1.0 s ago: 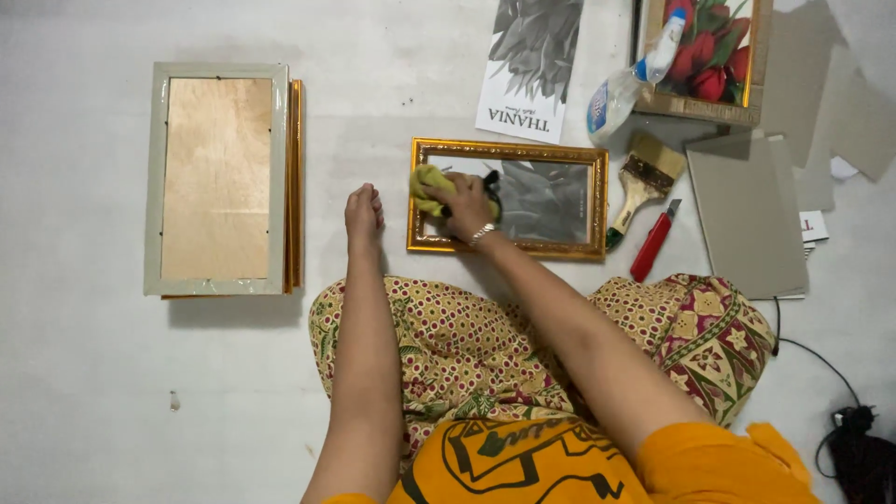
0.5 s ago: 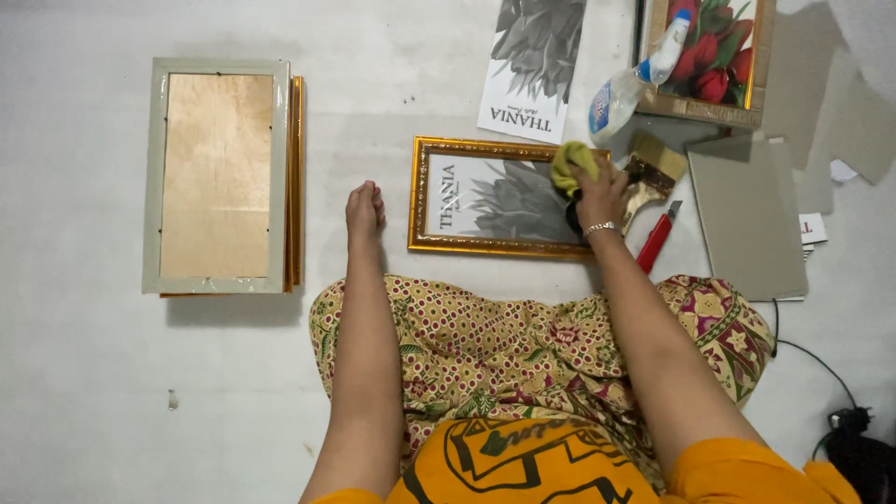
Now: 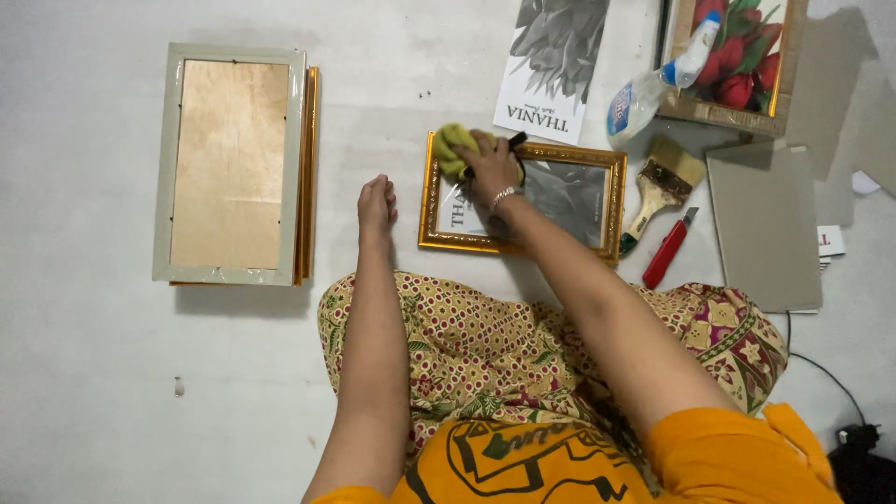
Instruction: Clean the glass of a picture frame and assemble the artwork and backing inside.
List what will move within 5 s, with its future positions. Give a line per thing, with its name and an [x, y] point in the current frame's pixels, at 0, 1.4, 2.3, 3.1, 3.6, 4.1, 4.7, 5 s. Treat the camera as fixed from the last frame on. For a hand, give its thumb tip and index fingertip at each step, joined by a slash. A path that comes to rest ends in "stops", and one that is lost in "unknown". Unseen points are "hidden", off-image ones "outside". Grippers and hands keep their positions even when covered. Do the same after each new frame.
yellow cleaning cloth: [459, 151] [564, 181] [502, 143] [591, 209] [573, 186] [437, 179] [598, 178] [471, 209]
left hand: [383, 176]/[387, 180] [383, 171]/[385, 172] [392, 174]/[390, 175] [394, 169]/[393, 171] [400, 171]/[399, 174] [413, 183]/[410, 182] [424, 202]/[408, 183] [424, 201]/[407, 183]
right hand: [478, 177]/[460, 152] [570, 199]/[560, 176] [491, 175]/[491, 137] [602, 222]/[585, 202] [564, 205]/[566, 180] [431, 202]/[431, 175] [576, 201]/[585, 177] [468, 232]/[457, 210]

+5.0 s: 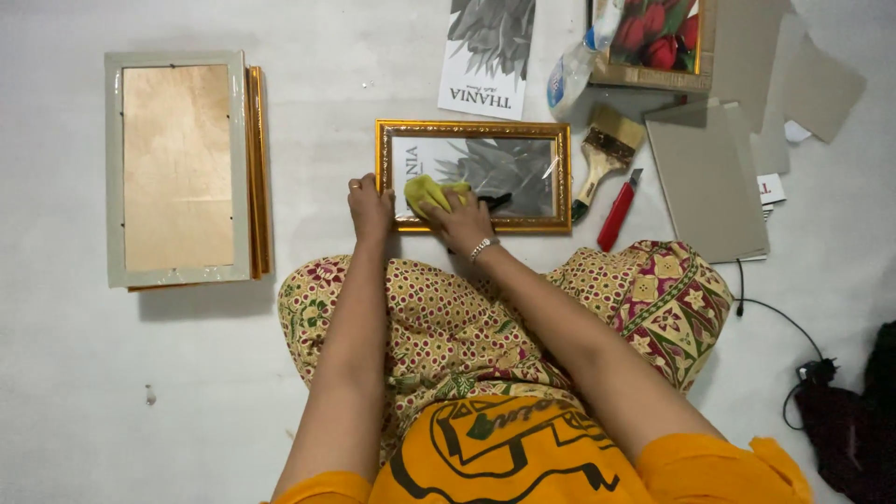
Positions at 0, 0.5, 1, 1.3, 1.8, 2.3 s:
yellow cleaning cloth: [435, 196] [612, 140] [625, 178] stops
gold picture frame with grey flower print: [473, 178] [473, 178] [476, 176] [467, 175] [359, 161] [166, 169]
left hand: [391, 194]/[373, 178] [391, 192]/[373, 178] [397, 191]/[384, 180] [399, 168]/[390, 173] [326, 174]/[324, 175] [232, 243]/[234, 245]
right hand: [439, 222]/[426, 201] [599, 167]/[601, 145] [557, 182]/[579, 173] [563, 177]/[582, 172] [565, 143]/[550, 139] [365, 72]/[366, 51]

